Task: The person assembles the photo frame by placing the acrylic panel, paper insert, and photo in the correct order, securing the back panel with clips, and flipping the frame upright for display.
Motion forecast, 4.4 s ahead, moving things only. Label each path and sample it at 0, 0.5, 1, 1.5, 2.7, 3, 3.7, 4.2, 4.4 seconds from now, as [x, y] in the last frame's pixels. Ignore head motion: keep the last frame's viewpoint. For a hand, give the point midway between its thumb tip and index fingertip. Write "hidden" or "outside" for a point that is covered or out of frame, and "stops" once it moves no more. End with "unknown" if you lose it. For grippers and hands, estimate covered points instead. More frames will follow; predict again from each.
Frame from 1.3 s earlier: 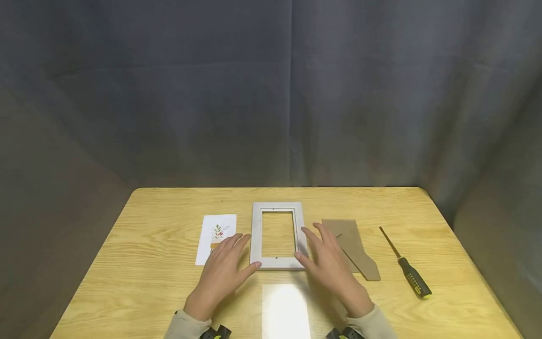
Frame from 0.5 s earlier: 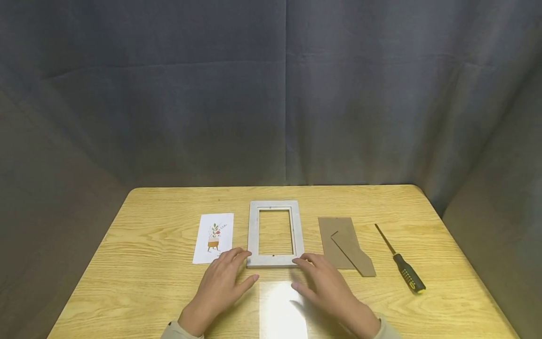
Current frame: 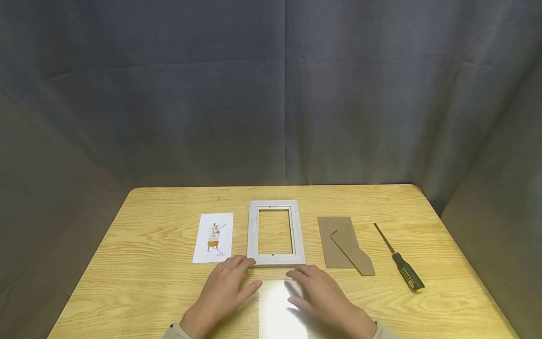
clear acrylic panel: [282, 310] [282, 310] [283, 309] [286, 307] [294, 270] [295, 258] [293, 230] [287, 218] [287, 217]
left hand: [261, 266] [266, 273] [265, 273] [261, 270] [254, 257] [252, 251] [255, 246] stops
right hand: [288, 279] [287, 292] [289, 290] [294, 286] [303, 239] [305, 227] [303, 205] [301, 197] [300, 195]

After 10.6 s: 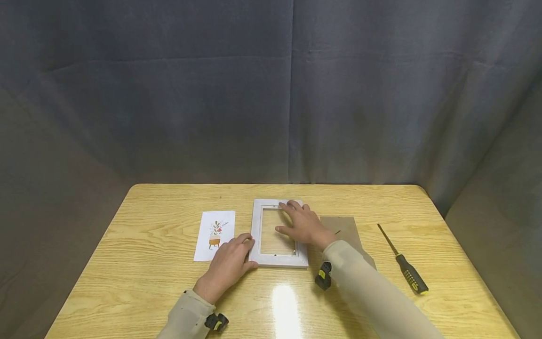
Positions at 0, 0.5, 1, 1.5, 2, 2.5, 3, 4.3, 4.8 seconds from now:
right hand: [279, 213] [278, 217] [278, 219] [278, 220] [277, 220] [279, 219] [281, 221] [281, 237] [279, 242]

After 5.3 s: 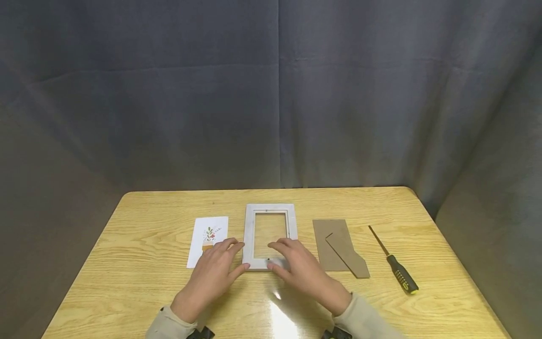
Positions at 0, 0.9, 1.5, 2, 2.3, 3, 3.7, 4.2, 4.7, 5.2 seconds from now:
white paper with flower print: [208, 241] [208, 241] [208, 241] [209, 242] [210, 242] [212, 234] [219, 232] [219, 228] [226, 228] [237, 228]
left hand: [249, 249] [233, 244] [229, 243] [227, 247] [226, 246] [214, 232] [210, 224] [212, 225] [219, 226] [230, 227]
right hand: [269, 250] [261, 252] [256, 253] [257, 252] [256, 252] [258, 249] [259, 247] [260, 243] [266, 241] [272, 240]

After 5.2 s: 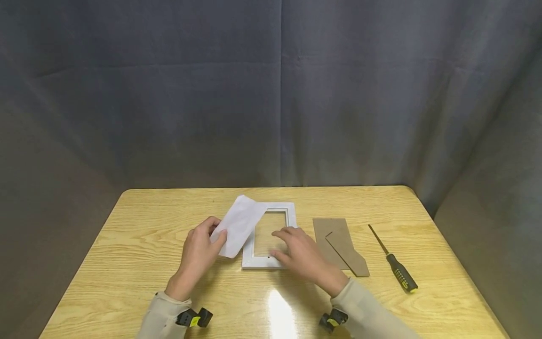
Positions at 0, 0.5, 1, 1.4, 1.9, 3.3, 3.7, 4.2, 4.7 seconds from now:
white paper with flower print: [237, 226] [243, 223] [255, 224] [260, 225] [261, 227] [273, 228] [272, 224] [271, 227] [273, 229]
left hand: [230, 225] [236, 224] [246, 226] [252, 227] [253, 226] [261, 228] [260, 226] [262, 227] [264, 230]
right hand: [272, 238] [277, 238] [283, 238] [285, 238] [287, 238] [288, 237] stops

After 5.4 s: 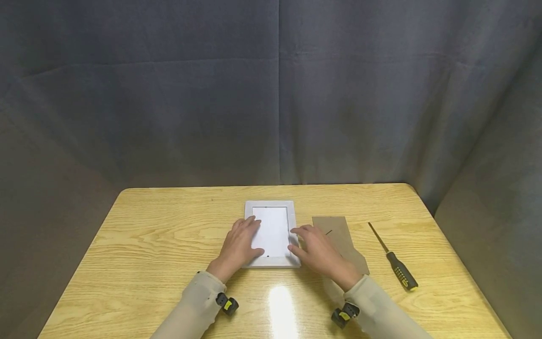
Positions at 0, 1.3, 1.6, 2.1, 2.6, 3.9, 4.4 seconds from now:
left hand: [264, 232] [265, 235] [264, 232] [262, 234] [267, 236] [284, 245] [291, 249]

